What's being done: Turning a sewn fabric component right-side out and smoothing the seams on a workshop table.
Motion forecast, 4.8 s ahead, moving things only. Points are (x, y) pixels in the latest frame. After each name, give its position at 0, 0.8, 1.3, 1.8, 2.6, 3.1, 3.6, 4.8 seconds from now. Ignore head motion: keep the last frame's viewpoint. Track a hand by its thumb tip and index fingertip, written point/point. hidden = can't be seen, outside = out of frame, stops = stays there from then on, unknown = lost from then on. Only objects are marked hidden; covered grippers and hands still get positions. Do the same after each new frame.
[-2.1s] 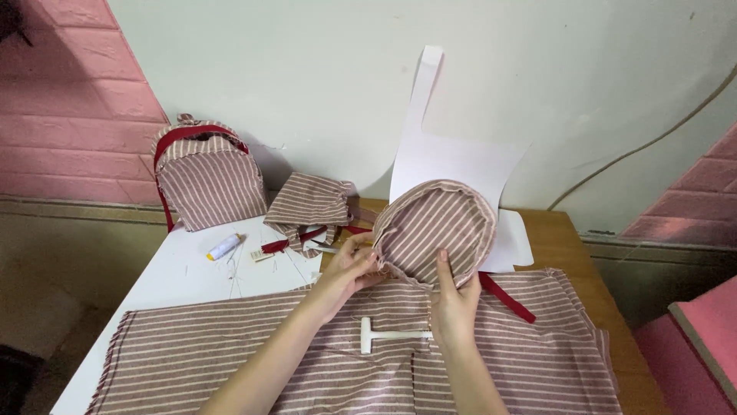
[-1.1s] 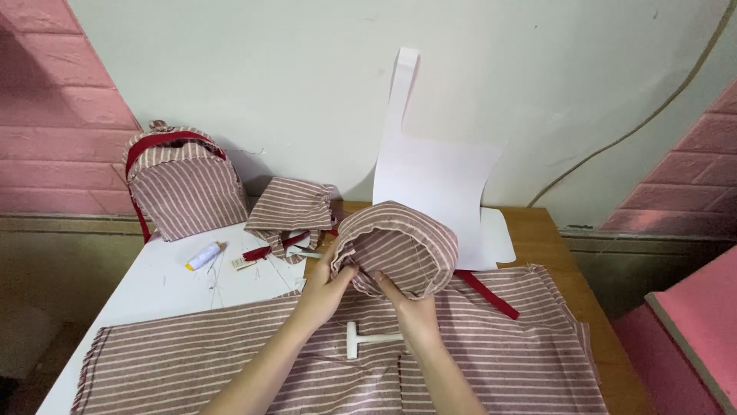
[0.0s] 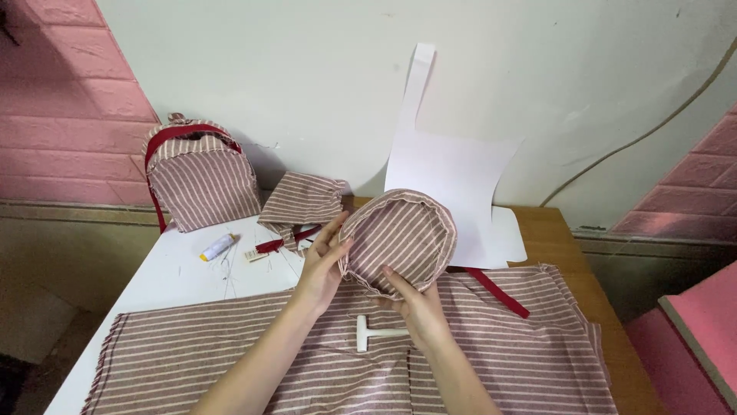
round striped fabric piece: (397, 243) (412, 239) (409, 238) (402, 250) (400, 252) (405, 252) (412, 263) (400, 275)
left hand: (352, 244)/(348, 215) (367, 256)/(368, 237) (362, 252)/(353, 235) (368, 265)/(365, 231) (369, 275)/(366, 238) (372, 279)/(371, 243) (377, 278)/(373, 240) (356, 244)/(364, 219)
right hand: (384, 274)/(409, 248) (395, 268)/(425, 247) (407, 260)/(449, 278) (445, 251)/(462, 227) (439, 258)/(455, 245) (447, 254)/(460, 230) (444, 251)/(458, 237) (436, 265)/(434, 248)

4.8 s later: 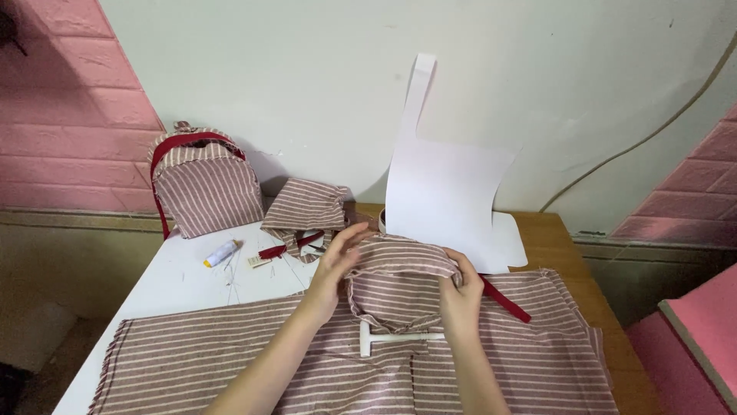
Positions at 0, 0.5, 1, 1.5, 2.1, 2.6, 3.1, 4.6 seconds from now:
round striped fabric piece: (402, 279) (432, 280) (436, 277) (443, 275) (445, 270) (438, 263) (424, 263) (394, 279)
left hand: (359, 248)/(366, 224) (288, 221)/(321, 206) (322, 259)/(315, 209) (317, 257)/(300, 256) (312, 248)/(295, 250) (308, 234)/(290, 251) stops
right hand: (437, 269)/(436, 253) (464, 260)/(452, 254) (471, 261)/(454, 253) (477, 254)/(460, 247) (479, 256)/(462, 250) (471, 258)/(458, 257) (459, 256)/(462, 260) (479, 267)/(492, 275)

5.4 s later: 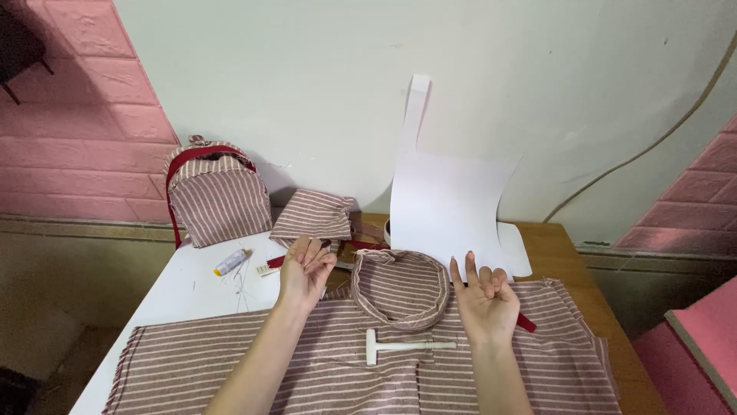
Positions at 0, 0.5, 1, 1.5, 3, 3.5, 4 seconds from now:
left hand: (313, 245)/(300, 258) (325, 260)/(336, 255) (371, 266)/(357, 254) (373, 273)/(370, 234) (379, 279)/(376, 264) (382, 279)/(371, 275) (388, 292)/(380, 248)
right hand: (482, 280)/(497, 284) (470, 279)/(469, 275) (438, 282)/(442, 261) (427, 293)/(434, 258) (404, 308)/(399, 278) (415, 303)/(405, 276) (423, 297)/(433, 260)

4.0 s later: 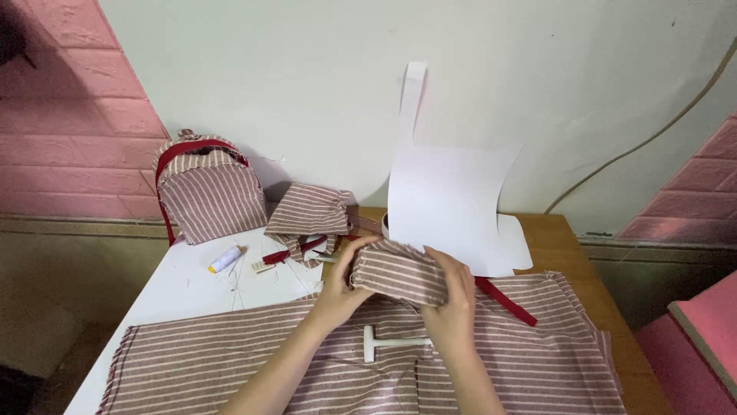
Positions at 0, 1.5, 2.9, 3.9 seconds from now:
round striped fabric piece: (398, 273) (392, 297) (389, 297) (387, 273)
left hand: (386, 286)/(377, 241) (391, 305)/(385, 279) (368, 278)/(374, 248) (361, 263)/(363, 226)
right hand: (422, 291)/(431, 253) (400, 305)/(406, 277) (429, 289)/(422, 261) (407, 310)/(405, 261)

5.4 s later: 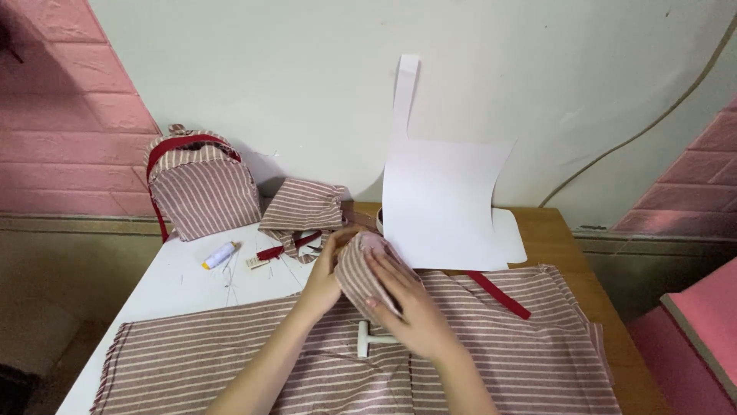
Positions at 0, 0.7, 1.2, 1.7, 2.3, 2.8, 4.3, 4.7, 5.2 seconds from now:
round striped fabric piece: (372, 276) (380, 286) (392, 293) (399, 278) (383, 279) (383, 281) (380, 275) (376, 273) (372, 276)
left hand: (366, 256)/(360, 231) (349, 246)/(362, 236) (362, 269)/(369, 231) (354, 259)/(371, 246) (354, 243)/(362, 224) (358, 248)/(355, 232) (353, 243)/(353, 225) (352, 244)/(349, 218) (352, 245)/(349, 227)
right hand: (368, 304)/(368, 257) (387, 283)/(390, 271) (403, 271)/(420, 242) (434, 262)/(443, 238) (399, 275)/(411, 241) (399, 276)/(411, 244) (405, 272)/(412, 242) (402, 274)/(410, 244) (396, 282)/(405, 250)

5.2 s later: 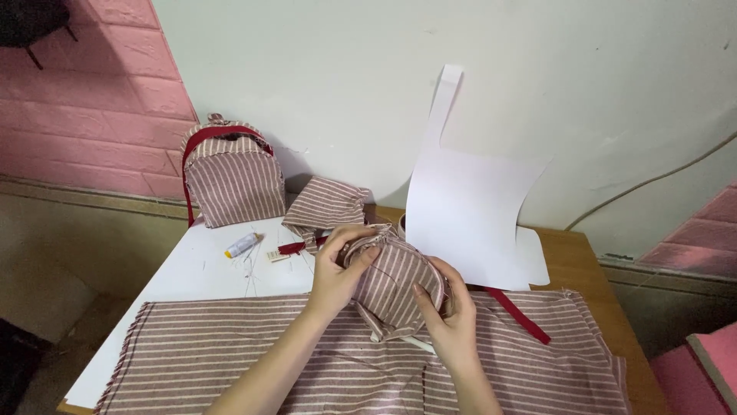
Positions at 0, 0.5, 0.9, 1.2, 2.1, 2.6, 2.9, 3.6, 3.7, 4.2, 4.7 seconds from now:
round striped fabric piece: (394, 282) (395, 282) (397, 282) (399, 283) (395, 264) (439, 238) (411, 249) (406, 265) (406, 261) (417, 258) (409, 246)
left hand: (377, 249)/(375, 231) (379, 252)/(375, 230) (374, 251)/(378, 235) (378, 252)/(379, 235) (420, 313)/(424, 318) (414, 290)/(398, 244) (391, 259)/(377, 231) (400, 277)/(393, 263) (397, 283)/(391, 269) (391, 287)/(387, 272) (371, 276)/(368, 245)
right hand: (417, 292)/(428, 260) (418, 291)/(430, 261) (426, 287)/(433, 258) (427, 287)/(433, 259) (480, 271)/(425, 259) (444, 285)/(452, 249) (414, 290)/(440, 254) (424, 289)/(452, 282) (419, 280)/(435, 269) (421, 275)/(448, 280) (440, 271)/(464, 272)

